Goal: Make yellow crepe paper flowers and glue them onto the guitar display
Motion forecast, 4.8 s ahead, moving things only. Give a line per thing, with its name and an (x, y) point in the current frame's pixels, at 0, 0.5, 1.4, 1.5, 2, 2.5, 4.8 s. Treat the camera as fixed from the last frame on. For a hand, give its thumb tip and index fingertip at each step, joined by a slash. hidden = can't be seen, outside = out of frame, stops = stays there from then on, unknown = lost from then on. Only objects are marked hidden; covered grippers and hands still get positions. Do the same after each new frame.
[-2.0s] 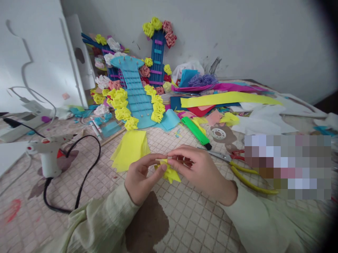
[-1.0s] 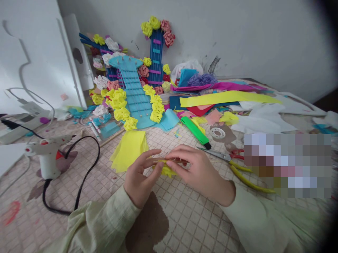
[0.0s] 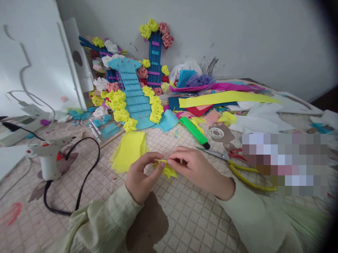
white hot glue gun: (49, 155) (49, 155) (49, 155) (49, 155) (49, 155) (49, 155) (118, 224)
left hand: (163, 164)/(163, 159) (164, 166)/(165, 160) (165, 167)/(166, 161) (164, 168)/(166, 161) (163, 164)/(165, 161) (163, 167)/(165, 163) (126, 221)/(129, 201)
right hand: (170, 161)/(168, 168) (169, 162)/(164, 162) (170, 163)/(166, 167) (169, 163)/(167, 166) (169, 164)/(165, 164) (169, 165)/(165, 166) (176, 156)/(173, 163)

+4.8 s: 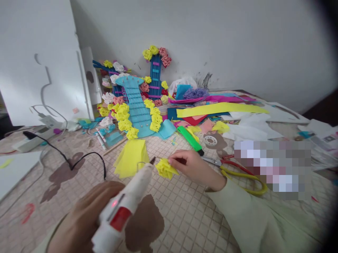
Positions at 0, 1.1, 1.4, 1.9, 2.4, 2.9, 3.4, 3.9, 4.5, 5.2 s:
white hot glue gun: (123, 207) (147, 202) (147, 201) (144, 202) (142, 201) (68, 157) (60, 156) (65, 157) stops
left hand: (127, 214)/(130, 198) (144, 211)/(140, 210) (144, 211)/(140, 210) (141, 211)/(136, 212) (139, 209)/(134, 214) (85, 165)/(85, 163) (77, 159)/(71, 167) unknown

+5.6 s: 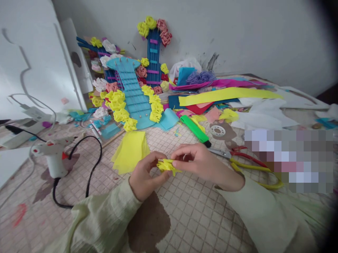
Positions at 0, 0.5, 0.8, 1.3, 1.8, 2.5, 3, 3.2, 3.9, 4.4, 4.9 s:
yellow crepe paper flower: (166, 166) (167, 167) (166, 165) (169, 156) (168, 159) (172, 155) (172, 169) stops
left hand: (171, 172)/(168, 164) (172, 173)/(169, 165) (171, 173)/(170, 163) (134, 141)/(142, 137) (137, 143)/(137, 132) (124, 141)/(144, 129) (137, 157)/(170, 146) (134, 158)/(171, 148) (124, 158)/(166, 144) (119, 155)/(161, 142) (130, 150)/(135, 145)
right hand: (173, 164)/(171, 164) (174, 167)/(172, 166) (175, 166)/(172, 165) (175, 159)/(174, 157) (174, 160)/(171, 158) (179, 158)/(176, 156) (163, 170)/(157, 166) (172, 161)/(167, 165) (161, 174)/(158, 167) (195, 132)/(191, 135) (214, 119)/(219, 133)

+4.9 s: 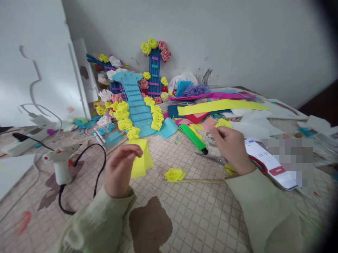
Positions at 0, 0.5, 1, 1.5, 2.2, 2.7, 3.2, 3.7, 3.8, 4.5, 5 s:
yellow crepe paper flower: (175, 175) (169, 164) (149, 152) (156, 163) (158, 167) (182, 161) (167, 157) (170, 158) (171, 161) (169, 163) (166, 161)
thin wooden stick: (203, 181) (184, 174) (197, 145) (164, 139) (155, 137) (176, 132) (173, 143) (170, 142) (169, 139) (165, 146) (164, 143)
left hand: (138, 157)/(142, 152) (172, 166)/(170, 164) (153, 148)/(153, 150) (157, 156)/(163, 156) (163, 155)/(168, 158) (174, 154)/(176, 149) (167, 164)/(171, 156) (167, 160)/(166, 159) (167, 160)/(166, 159) (171, 165)/(166, 165) (168, 162)/(166, 156)
right hand: (209, 129)/(214, 141) (188, 184)/(193, 178) (203, 149)/(203, 156) (166, 158)/(161, 148) (162, 162)/(160, 155) (177, 151)/(178, 151) (173, 161)/(167, 154) (171, 155)/(171, 160) (171, 154)/(173, 161) (167, 163)/(171, 164) (167, 160)/(170, 162)

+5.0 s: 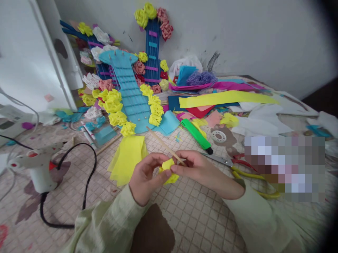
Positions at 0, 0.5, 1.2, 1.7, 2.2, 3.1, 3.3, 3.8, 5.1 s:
yellow crepe paper flower: (170, 171) (167, 168) (166, 165) (165, 163) (163, 165) (165, 166) (166, 168) stops
thin wooden stick: (166, 147) (168, 154) (162, 152) (156, 155) (157, 155) (157, 161) (157, 163) (157, 161) (159, 167)
right hand: (170, 168)/(172, 169) (170, 168)/(175, 169) (172, 167)/(176, 170) (172, 167)/(171, 166) (171, 168)/(172, 167) (173, 159)/(174, 162) (172, 164)/(164, 159) (175, 163)/(164, 162) (170, 169)/(164, 162)

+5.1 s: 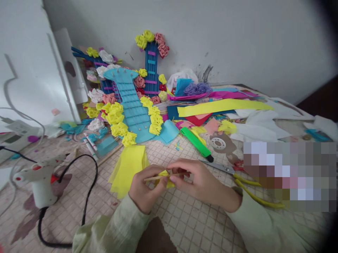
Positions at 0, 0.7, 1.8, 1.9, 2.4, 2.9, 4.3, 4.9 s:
yellow crepe paper flower: (166, 179) (169, 179) (168, 176) (168, 176) (168, 175) (167, 172) (167, 175) (169, 177)
thin wooden stick: (161, 177) (162, 174) (166, 173) (166, 173) (161, 172) (165, 174) (162, 171) hidden
left hand: (168, 176)/(171, 177) (172, 178)/(167, 172) (171, 179)/(171, 175) (171, 180)/(171, 175) (167, 172)/(169, 172) (171, 175)/(170, 173) (170, 173)/(168, 172) (92, 185)/(97, 198)
right hand: (172, 179)/(165, 171) (173, 173)/(172, 171) (173, 174)/(171, 168) (173, 174)/(172, 168) (173, 173)/(169, 171) (174, 174)/(171, 169) (174, 175)/(169, 174) (176, 169)/(172, 172)

